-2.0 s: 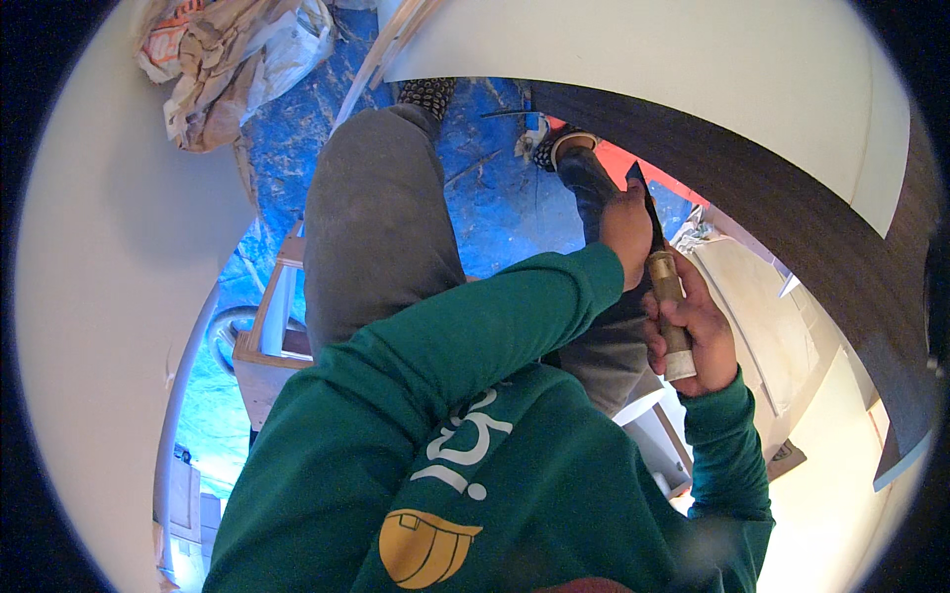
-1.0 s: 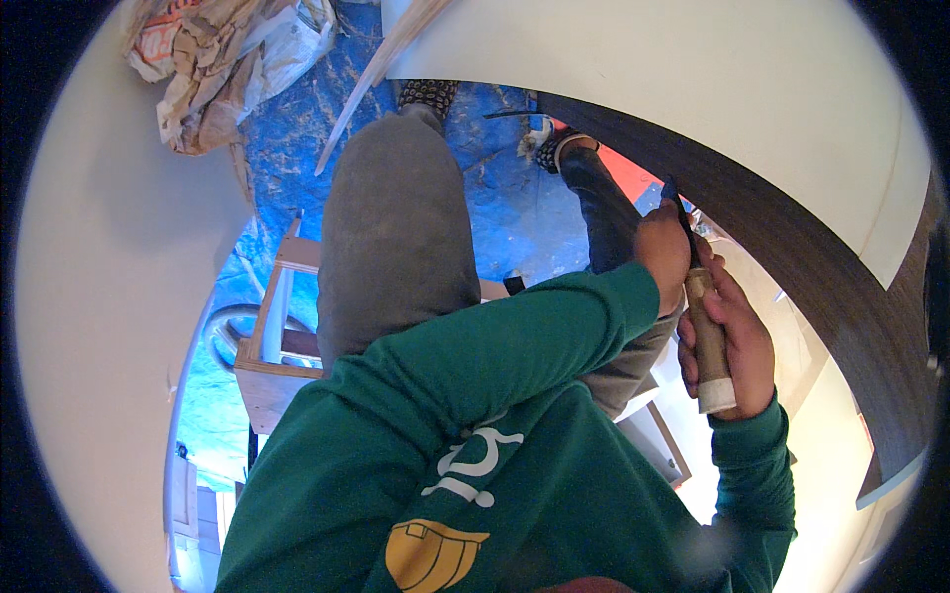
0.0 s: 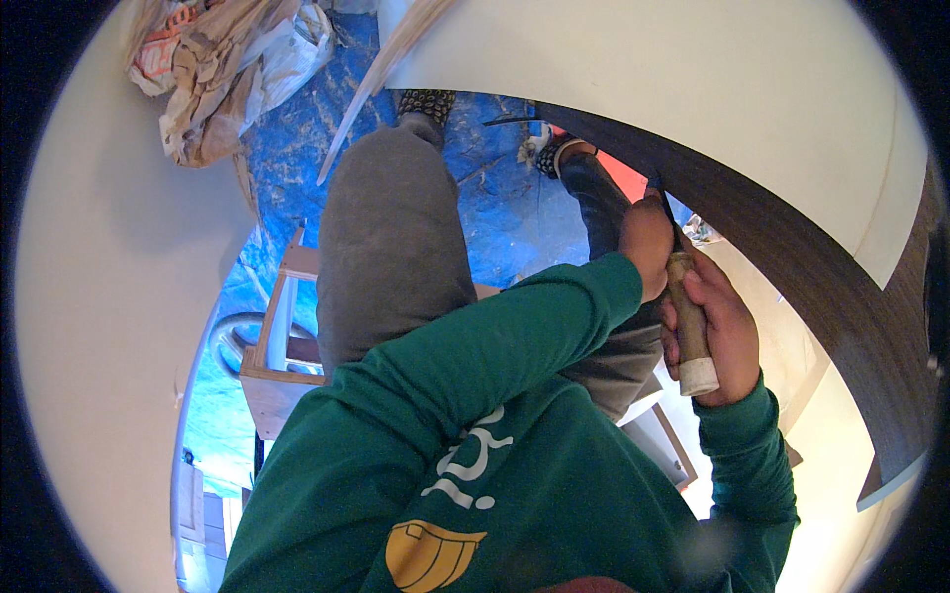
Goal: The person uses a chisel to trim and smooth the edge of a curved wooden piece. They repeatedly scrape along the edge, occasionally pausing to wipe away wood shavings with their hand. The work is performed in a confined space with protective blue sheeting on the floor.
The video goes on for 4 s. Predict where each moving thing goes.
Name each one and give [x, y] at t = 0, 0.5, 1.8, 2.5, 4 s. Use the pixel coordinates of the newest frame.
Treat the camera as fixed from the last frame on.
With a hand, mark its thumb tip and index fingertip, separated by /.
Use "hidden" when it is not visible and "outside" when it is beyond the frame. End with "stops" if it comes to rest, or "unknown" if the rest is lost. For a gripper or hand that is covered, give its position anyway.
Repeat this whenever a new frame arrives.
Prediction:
wooden-handled chisel: [681, 274] [684, 279] [673, 262] [655, 243] [679, 310]
left hand: [657, 191]/[671, 210] [652, 191]/[666, 211] [644, 185]/[659, 201] [641, 184]/[639, 200] [637, 190]/[620, 165]
right hand: [698, 278]/[679, 243] [699, 279]/[677, 245] [690, 264]/[669, 237] [668, 240]/[644, 219] [692, 332]/[687, 286]

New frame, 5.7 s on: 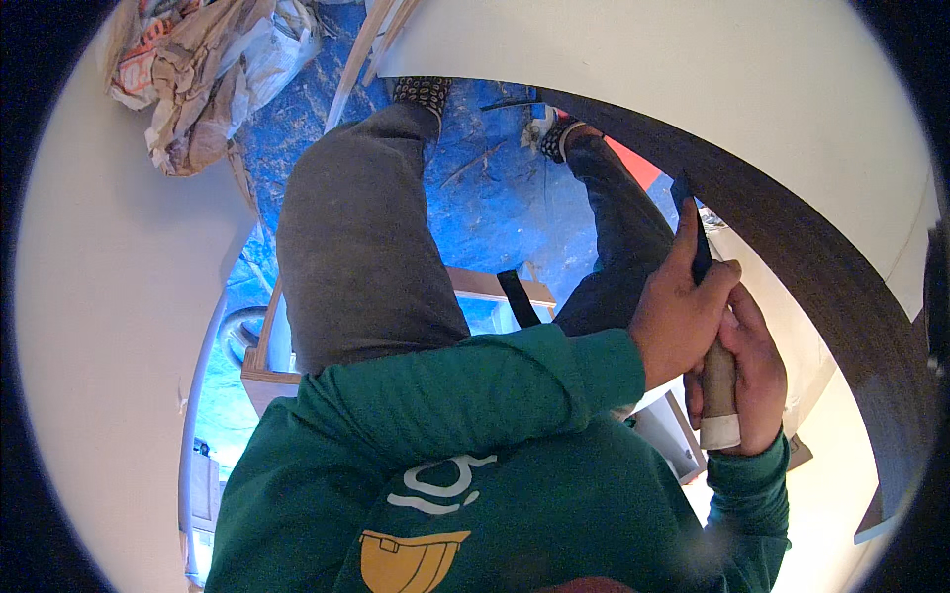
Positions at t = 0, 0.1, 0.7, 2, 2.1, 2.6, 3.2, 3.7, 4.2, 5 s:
wooden-handled chisel: [711, 314] [711, 314] [707, 296] [709, 295] [707, 291] [700, 293] [698, 287] [697, 284] [697, 277] [685, 276]
left hand: [728, 269]/[683, 213] [728, 268]/[686, 213] [716, 251]/[680, 197] [716, 250]/[678, 195] [710, 243]/[670, 180] [704, 250]/[668, 189] [700, 244]/[662, 183] [696, 238]/[662, 183] [693, 229]/[672, 185] [691, 230]/[664, 179]
right hand: [733, 310]/[711, 276] [736, 309]/[710, 277] [728, 290]/[702, 258] [731, 292]/[704, 261] [726, 287]/[701, 254] [719, 285]/[696, 254] [712, 288]/[690, 250] [711, 277]/[682, 243] [710, 269]/[681, 239] [702, 268]/[675, 236]

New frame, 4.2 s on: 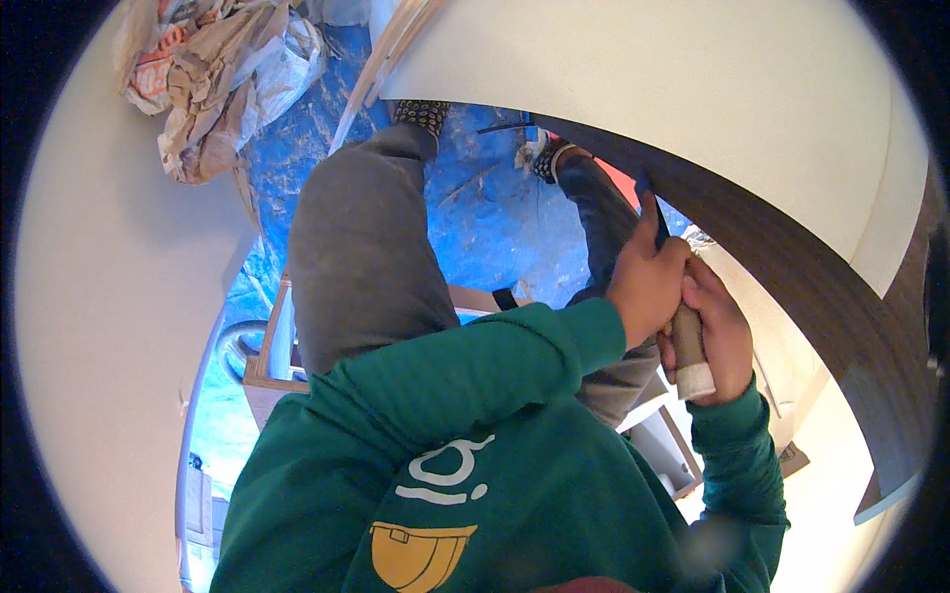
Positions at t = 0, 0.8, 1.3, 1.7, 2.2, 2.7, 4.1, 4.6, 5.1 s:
wooden-handled chisel: [681, 288] [671, 288] [673, 283] [673, 280] [666, 274] [663, 282] [666, 279] [662, 274] [665, 264]
left hand: [677, 244]/[657, 204] [675, 245]/[649, 198] [673, 244]/[658, 204] [671, 236]/[657, 204] [665, 229]/[650, 193] [668, 244]/[640, 198] [665, 235]/[642, 193] [665, 235]/[638, 196] [661, 224]/[650, 193]
right hand: [693, 279]/[665, 253] [685, 278]/[660, 251] [684, 276]/[661, 249] [683, 270]/[659, 244] [677, 259]/[656, 238] [678, 275]/[656, 246] [680, 269]/[658, 246] [675, 265]/[653, 240] [673, 252]/[651, 235]

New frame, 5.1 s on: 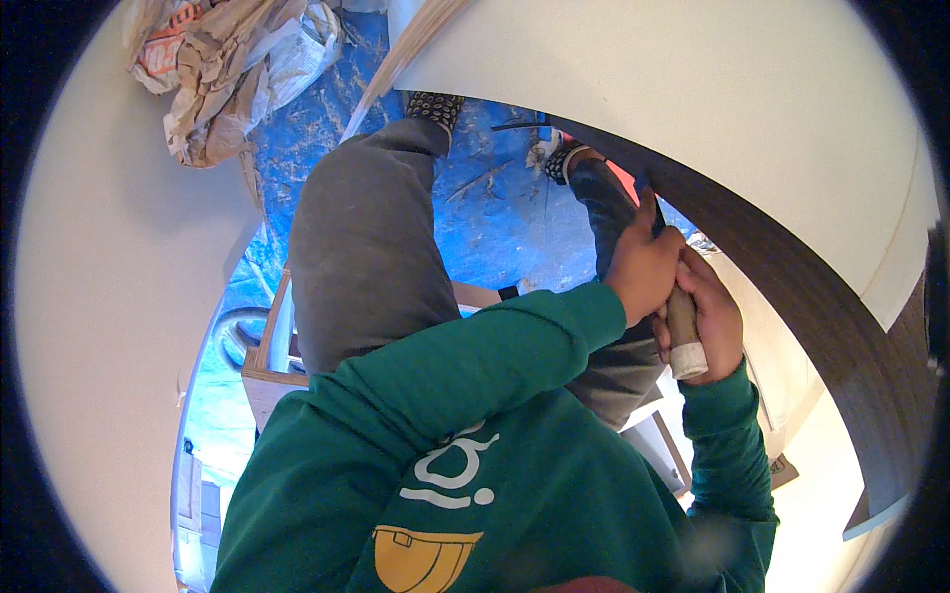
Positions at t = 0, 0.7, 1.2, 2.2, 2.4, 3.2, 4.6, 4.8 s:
wooden-handled chisel: [675, 276] [670, 280] [667, 286] [667, 281] [670, 275] [660, 275] [644, 270] [655, 309]
left hand: [674, 236]/[663, 204] [674, 243]/[658, 209] [673, 250]/[649, 201] [671, 243]/[654, 201] [667, 235]/[654, 198] [665, 241]/[650, 199] [635, 223]/[627, 204] [619, 215]/[611, 168]
right hand: [685, 266]/[664, 246] [686, 272]/[663, 248] [683, 276]/[660, 255] [679, 276]/[658, 248] [681, 268]/[657, 244] [675, 270]/[656, 243] [658, 259]/[638, 240] [674, 313]/[660, 286]

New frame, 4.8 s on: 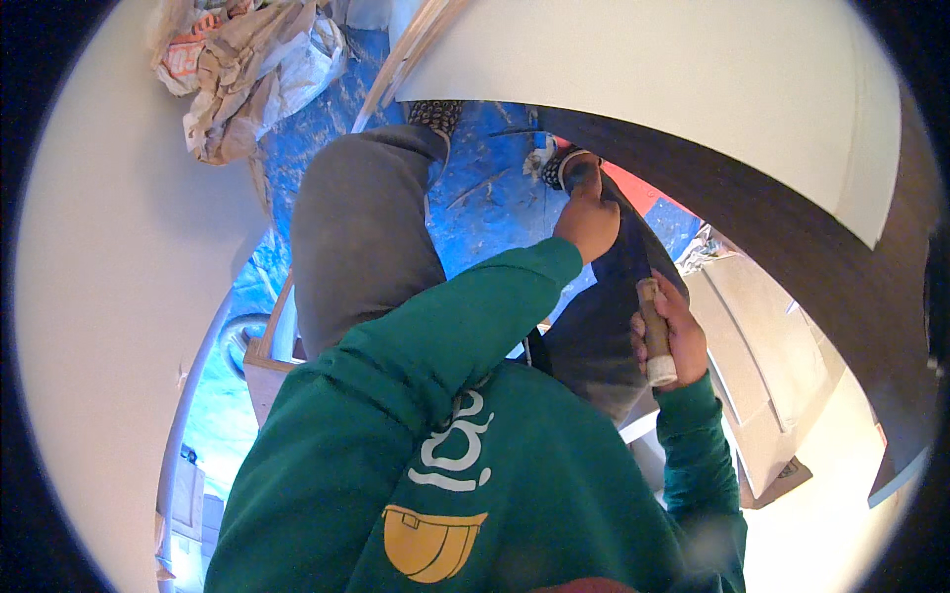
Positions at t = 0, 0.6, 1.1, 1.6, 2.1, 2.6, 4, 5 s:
wooden-handled chisel: [647, 294] [651, 337] stops
left hand: [610, 209]/[599, 164] [595, 171]/[588, 139] [595, 162]/[598, 136] [582, 148]/[583, 138] [624, 173]/[622, 147] [605, 138]/[585, 125] [546, 135]/[543, 103] [538, 153]/[543, 137]
right hand: [665, 294]/[652, 273] [658, 351]/[662, 318] [660, 348]/[661, 313] stops

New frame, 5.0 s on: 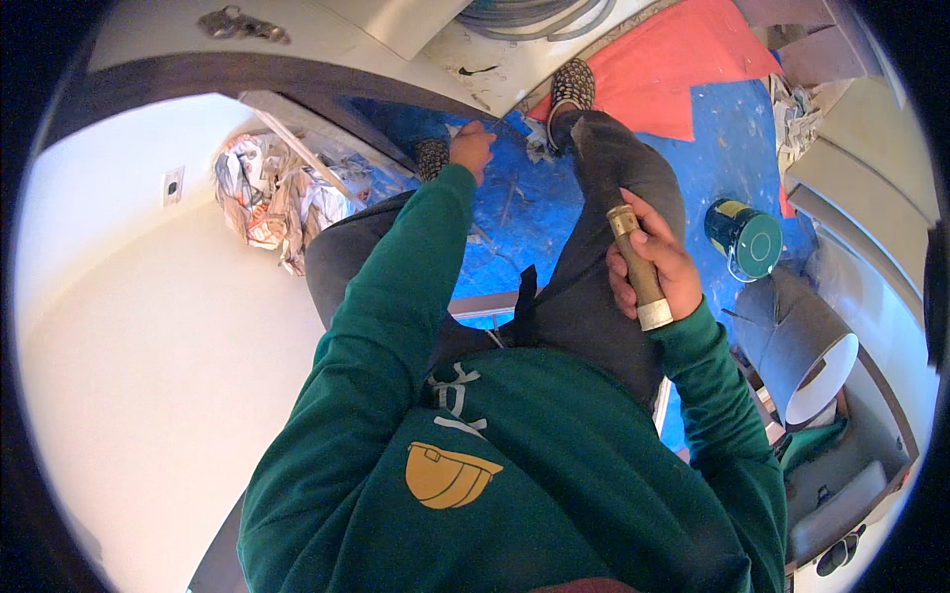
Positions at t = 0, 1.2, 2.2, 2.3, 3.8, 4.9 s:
wooden-handled chisel: [623, 227] [628, 221] [628, 223] [629, 222] [627, 219] [577, 284]
left hand: [491, 144]/[491, 130] [443, 108]/[415, 79] [463, 113]/[387, 72] [462, 110]/[389, 67] [436, 139]/[399, 96] [479, 195]/[487, 194]
right hand: [640, 234]/[620, 195] [639, 228]/[625, 187] [637, 230]/[621, 191] [638, 230]/[623, 191] [640, 222]/[626, 195] [582, 299]/[569, 266]

